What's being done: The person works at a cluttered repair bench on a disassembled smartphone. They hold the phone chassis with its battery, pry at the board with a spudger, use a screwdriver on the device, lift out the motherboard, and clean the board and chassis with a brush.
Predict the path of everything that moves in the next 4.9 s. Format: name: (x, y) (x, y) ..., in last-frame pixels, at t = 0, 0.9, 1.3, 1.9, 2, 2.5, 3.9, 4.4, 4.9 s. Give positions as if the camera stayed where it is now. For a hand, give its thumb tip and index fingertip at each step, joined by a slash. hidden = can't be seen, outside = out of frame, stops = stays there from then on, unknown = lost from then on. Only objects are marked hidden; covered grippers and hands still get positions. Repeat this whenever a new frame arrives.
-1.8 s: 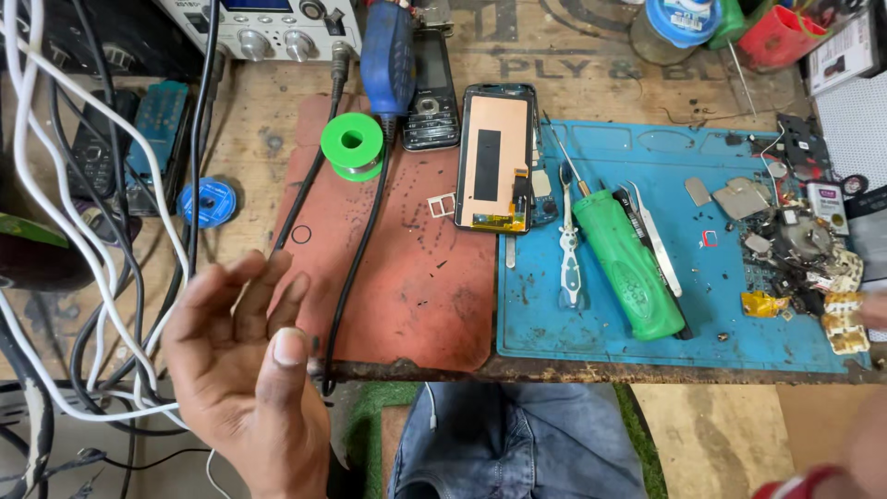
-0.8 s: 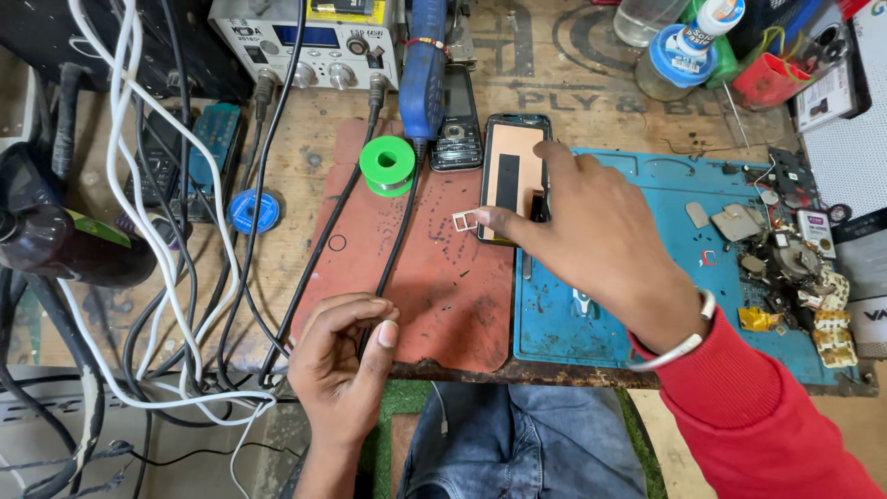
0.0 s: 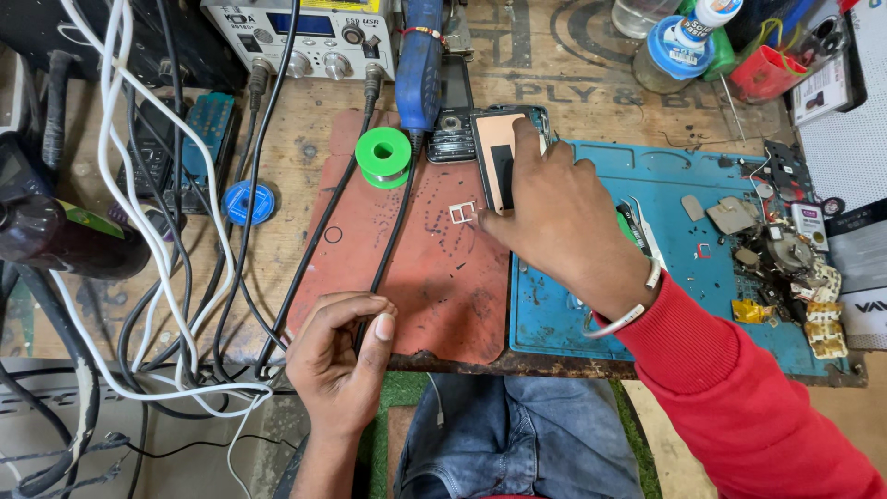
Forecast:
phone display panel with copper backing: (502, 155) (607, 126) stops
phone chassis with blue board and battery: (520, 167) (520, 167) (520, 167) (509, 156) (510, 156) (514, 161) (414, 301) (345, 292) (319, 300)
left hand: (385, 318)/(378, 301) (383, 319)/(379, 304) (384, 318)/(380, 306) (385, 318)/(381, 308) (385, 318)/(381, 308) (386, 317)/(382, 307) (389, 311)/(392, 262) (334, 298)/(321, 252) (262, 309)/(287, 258)
right hand: (487, 225)/(534, 122) (584, 163)/(640, 94) (508, 169)/(564, 135) (492, 194)/(542, 132) (494, 195)/(543, 133) (505, 197)/(548, 118) (408, 358)/(463, 249) (492, 261)/(491, 235) (456, 347)/(436, 278)

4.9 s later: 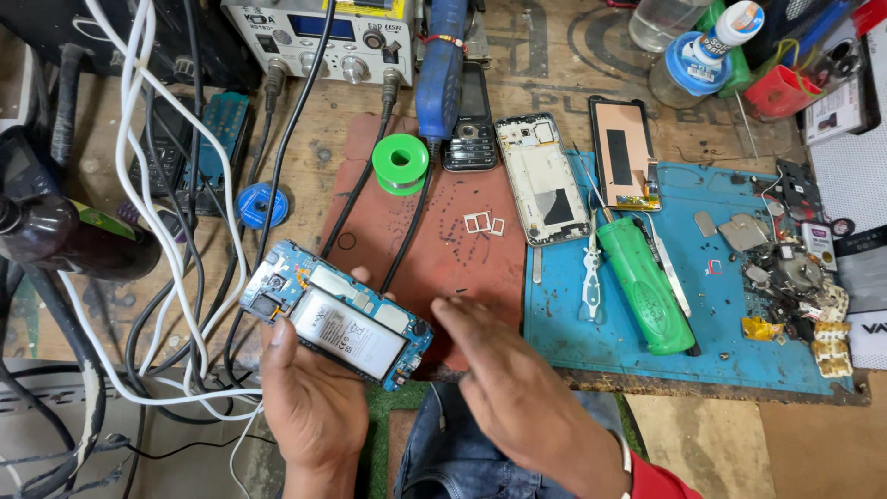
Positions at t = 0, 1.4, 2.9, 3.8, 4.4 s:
phone chassis with blue board and battery: (337, 315) (421, 319) stops
white phone housing frame: (541, 179) (541, 179) (541, 179) (535, 158) (541, 165)
left hand: (280, 323)/(303, 269) (382, 329)/(390, 266) (385, 331)/(385, 267) stops
right hand: (471, 362)/(453, 293) (501, 241)/(504, 226) (540, 258)/(557, 238) (523, 219)/(554, 197) (528, 238)/(554, 197)

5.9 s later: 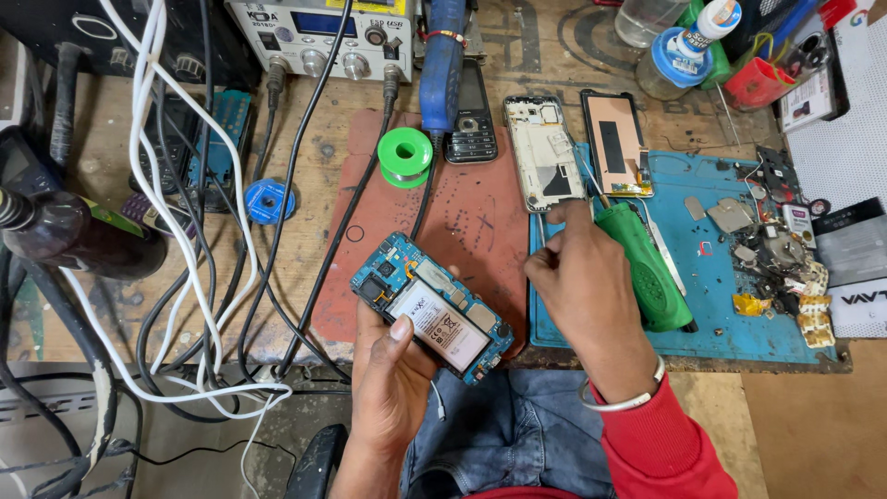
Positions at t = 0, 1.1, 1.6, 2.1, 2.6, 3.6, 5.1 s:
phone chassis with blue board and battery: (432, 308) (327, 287) (306, 288) (287, 294) (275, 297) (257, 309) (456, 290)
silver metal tweezers: (542, 229) (498, 184) (443, 251) (424, 233) (472, 254) (481, 368) (492, 368)
left hand: (402, 321)/(398, 260) (266, 339)/(278, 261) (225, 343)/(248, 248) (176, 366)/(224, 262) (152, 368)/(211, 263) (163, 375)/(199, 275) (444, 323)/(383, 244)
right hand: (540, 254)/(553, 221) (515, 212)/(510, 203) (479, 295)/(462, 261) (463, 269)/(448, 240) (497, 302)/(479, 267) (494, 380)/(486, 342) (461, 363)/(507, 286)

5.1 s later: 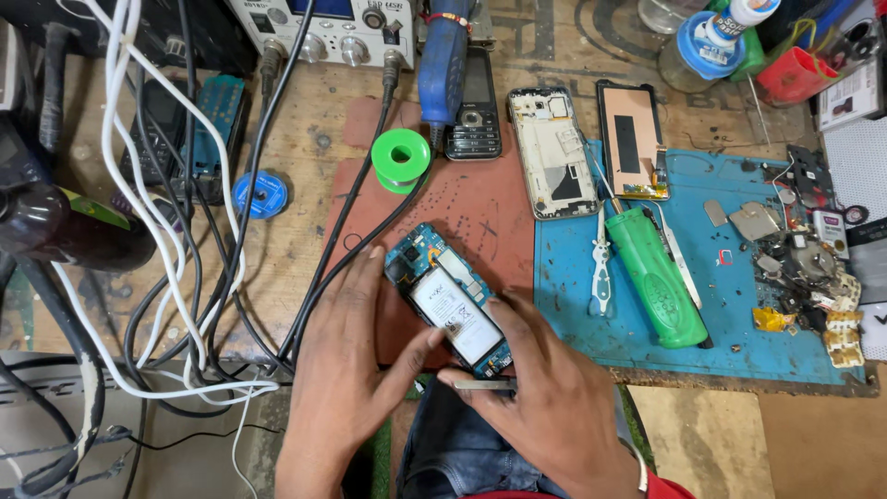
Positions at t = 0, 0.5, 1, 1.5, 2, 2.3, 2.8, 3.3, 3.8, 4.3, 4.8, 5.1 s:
phone chassis with blue board and battery: (449, 301) (454, 317) (438, 305) (436, 302) (435, 302) (435, 304) (434, 305) (433, 306) (455, 317) (459, 311) stops
silver metal tweezers: (484, 385) (621, 348) (492, 365) (487, 364) (486, 367) (490, 358) (481, 361) (482, 362) (550, 342) (586, 365) (552, 335) (550, 326)
left hand: (434, 335)/(372, 250) (468, 368)/(381, 263) (465, 371)/(388, 264) (463, 366)/(395, 265) (463, 364)/(397, 269) (461, 364)/(397, 270) (462, 362)/(398, 270) (462, 361)/(397, 271) (470, 370)/(396, 272) (473, 356)/(396, 271) (469, 355)/(395, 258) (471, 349)/(412, 255)
right hand: (452, 377)/(503, 298) (632, 316)/(583, 308) (461, 356)/(452, 325) (456, 352)/(445, 318) (460, 350)/(445, 316) (457, 345)/(450, 313) (453, 349)/(445, 314) (456, 344)/(448, 316) (513, 341)/(509, 308) (546, 354)/(562, 312) (493, 372)/(534, 286) (500, 364)/(530, 279)

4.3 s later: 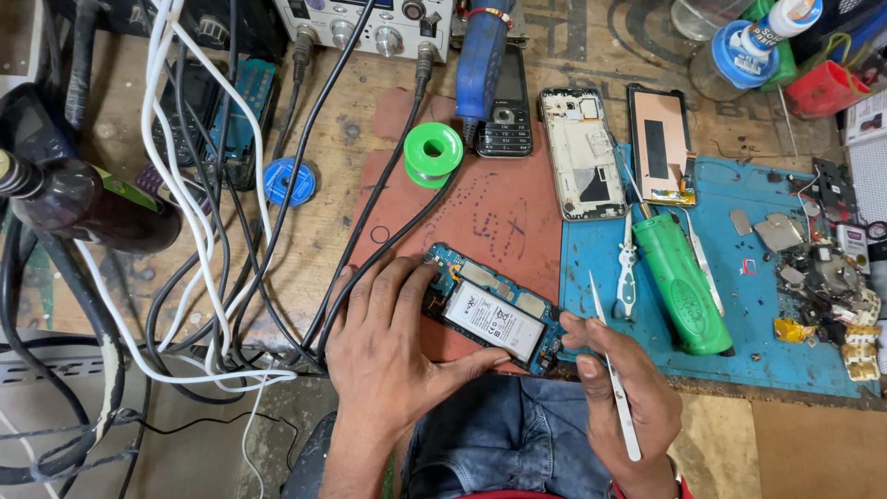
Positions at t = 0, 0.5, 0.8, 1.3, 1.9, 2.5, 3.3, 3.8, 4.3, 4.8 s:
silver metal tweezers: (613, 367) (581, 336) (579, 327) (574, 330) (571, 331) (573, 332) (566, 263) (580, 257) stops
white and blue toothbrush: (626, 256) (626, 256) (626, 256) (626, 256) (626, 256) (626, 256) (626, 256) (626, 256) (638, 283) (530, 368)
left hand: (503, 354)/(428, 265) (499, 353)/(428, 252) (501, 346)/(445, 249) (503, 362)/(451, 263) (523, 366)/(462, 269) (524, 363)/(470, 280) (487, 350)/(446, 238) (508, 344)/(448, 249) (439, 355)/(390, 264) (466, 365)/(402, 279)
right hand: (575, 355)/(593, 313) (520, 370)/(572, 285) (528, 363)/(568, 279) (526, 362)/(562, 287) (531, 365)/(559, 289) (529, 365)/(559, 286) (573, 298)/(603, 258) (609, 319)/(619, 291) (667, 337)/(660, 302) (545, 408)/(550, 371)

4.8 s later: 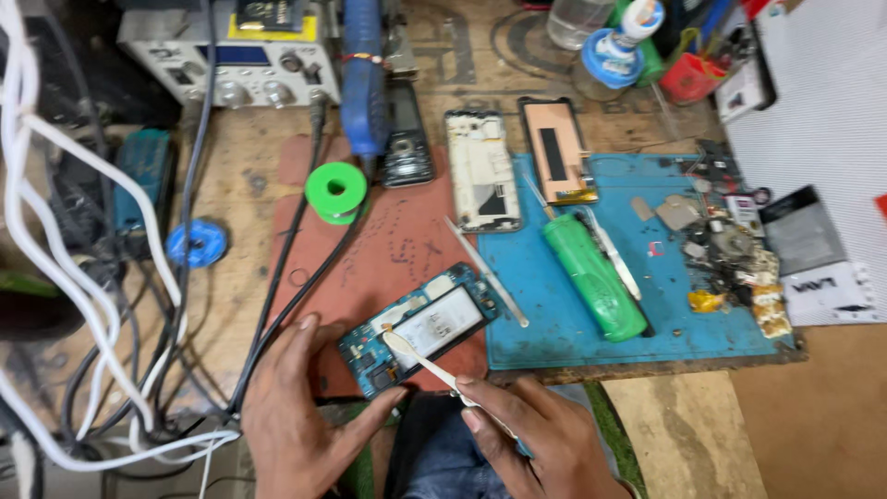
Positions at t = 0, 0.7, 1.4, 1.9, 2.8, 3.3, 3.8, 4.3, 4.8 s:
silver metal tweezers: (486, 272) (486, 272) (486, 272) (486, 272) (486, 272) (486, 272) (486, 272) (487, 259) (424, 366)
white and blue toothbrush: (455, 384) (409, 369) (414, 370) (384, 373) (393, 370) (408, 349) (373, 427) (343, 433) (379, 431)
left hand: (396, 392)/(309, 321) (388, 401)/(285, 322) (389, 401)/(274, 322) (387, 398)/(230, 334) (388, 388)/(253, 317) (389, 389)/(262, 317) (360, 389)/(350, 356) (336, 379)/(334, 360) (376, 391)/(323, 416)
right hand: (474, 420)/(470, 384) (443, 422)/(418, 376) (439, 418)/(424, 378) (403, 422)/(384, 383) (423, 400)/(405, 364) (427, 399)/(411, 359) (469, 373)/(452, 334) (499, 276)/(505, 264) (442, 390)/(432, 355)

